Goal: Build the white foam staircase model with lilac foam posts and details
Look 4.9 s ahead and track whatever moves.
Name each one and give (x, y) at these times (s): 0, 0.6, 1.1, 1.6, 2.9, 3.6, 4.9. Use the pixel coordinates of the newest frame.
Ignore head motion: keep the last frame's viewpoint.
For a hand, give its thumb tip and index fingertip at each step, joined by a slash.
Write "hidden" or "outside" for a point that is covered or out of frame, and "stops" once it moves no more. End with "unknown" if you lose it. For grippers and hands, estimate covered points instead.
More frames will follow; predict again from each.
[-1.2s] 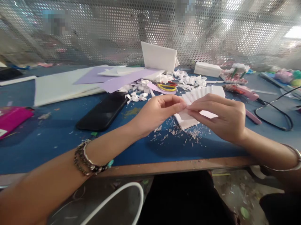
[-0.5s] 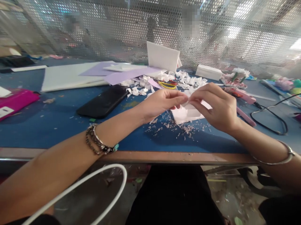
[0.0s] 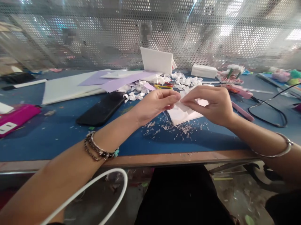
white pleated paper strip: (185, 100) (183, 100) (186, 106) (187, 105) (189, 109) (187, 106) (190, 108)
right hand: (187, 102)/(181, 104) (185, 104)/(180, 107) (183, 103)/(184, 103) (184, 101)/(185, 103) (186, 99)/(184, 100) (187, 103)/(180, 104) (187, 97)/(187, 97)

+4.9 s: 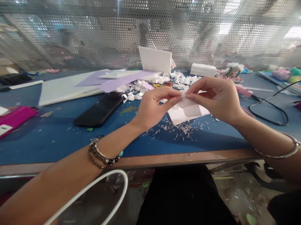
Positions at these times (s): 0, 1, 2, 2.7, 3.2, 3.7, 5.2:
white pleated paper strip: (190, 107) (188, 110) (189, 111) (189, 113) stops
left hand: (183, 99)/(185, 98) (185, 101)/(186, 101) (182, 97)/(183, 98) (180, 100)/(180, 103) (182, 103)/(181, 105) (184, 105)/(184, 105) (185, 100)/(185, 100)
right hand: (187, 96)/(187, 96) (184, 98)/(187, 99) (189, 99)/(185, 100) (185, 102)/(182, 103) (184, 102)/(184, 103) (181, 102)/(185, 103) (186, 99)/(184, 97)

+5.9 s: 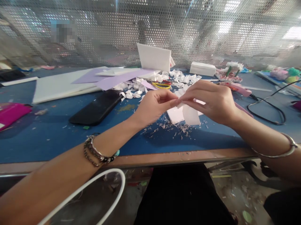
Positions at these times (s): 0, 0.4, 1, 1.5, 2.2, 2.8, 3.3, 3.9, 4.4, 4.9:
white pleated paper strip: (190, 113) (193, 112) (196, 113) (193, 115) (191, 111) (189, 111) (183, 103) (193, 114) (194, 111) (196, 113)
left hand: (184, 102)/(179, 103) (184, 103)/(180, 105) (180, 100)/(183, 99) (181, 98)/(181, 95) (180, 100)/(183, 98) (184, 97)/(181, 96) (184, 100)/(182, 101) (185, 103)/(183, 100) (182, 100)/(185, 96) (182, 101)/(179, 95)
right hand: (185, 101)/(180, 103) (185, 100)/(182, 104) (185, 98)/(184, 99) (182, 98)/(185, 99) (183, 96)/(184, 97) (184, 98)/(184, 95) (184, 103)/(178, 105) (182, 101)/(186, 102) (183, 94)/(185, 96) (183, 97)/(187, 99)

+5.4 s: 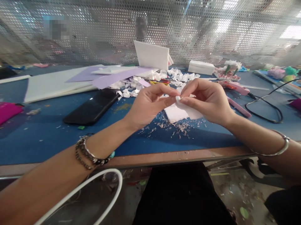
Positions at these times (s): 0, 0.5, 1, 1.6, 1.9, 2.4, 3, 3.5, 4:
white pleated paper strip: (189, 110) (188, 108) (185, 109) (182, 105) (186, 106) (185, 105) (186, 111) (185, 108) (181, 103)
left hand: (178, 100)/(177, 96) (181, 101)/(184, 93) (180, 98)/(183, 93) (182, 98)/(181, 97) (180, 99)/(182, 99) (182, 98)/(181, 98) (181, 98)/(179, 97) (180, 96)/(178, 100) (182, 103)/(179, 104)
right hand: (180, 100)/(185, 101) (180, 98)/(187, 98) (180, 100)/(185, 92) (182, 99)/(178, 101) (182, 98)/(182, 100) (181, 97)/(184, 99) (180, 101)/(176, 101) (183, 100)/(175, 100) (183, 101)/(181, 104)

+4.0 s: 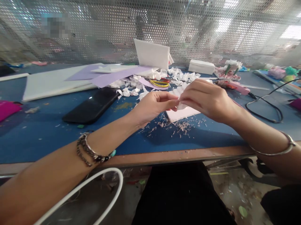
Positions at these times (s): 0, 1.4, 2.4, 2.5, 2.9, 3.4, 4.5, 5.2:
white pleated paper strip: (182, 102) (189, 108) (181, 98) (180, 96) (182, 100) (183, 99) (189, 104) (188, 105)
left hand: (183, 102)/(180, 103) (180, 99)/(185, 95) (182, 97)/(181, 99) (183, 99)/(181, 101) (183, 99)/(184, 96) (180, 97)/(187, 92) (181, 97)/(182, 94) (184, 98)/(184, 94)
right hand: (184, 100)/(182, 103) (182, 97)/(183, 97) (187, 98)/(179, 101) (187, 99)/(180, 103) (185, 96)/(185, 99) (185, 96)/(188, 96) (182, 94)/(185, 95) (183, 97)/(186, 93)

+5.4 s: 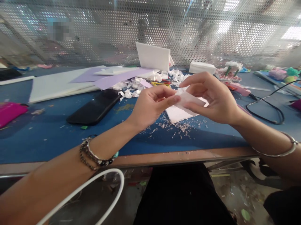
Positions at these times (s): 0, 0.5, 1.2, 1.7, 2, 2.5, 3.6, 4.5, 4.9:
white pleated paper strip: (187, 99) (187, 101) (182, 97) (186, 107) (186, 103) stops
left hand: (184, 97)/(179, 100) (182, 97)/(179, 102) (184, 99)/(180, 105) (185, 105)/(184, 107) (184, 100)/(190, 103) (183, 101)/(186, 109) (180, 100)/(180, 92) (181, 100)/(181, 95) (182, 100)/(179, 98)
right hand: (184, 106)/(181, 91) (188, 101)/(178, 101) (188, 101)/(182, 103) (183, 105)/(188, 105) (183, 99)/(190, 101) (184, 100)/(190, 102) (186, 97)/(187, 98) (185, 95)/(186, 97) (186, 106)/(178, 104)

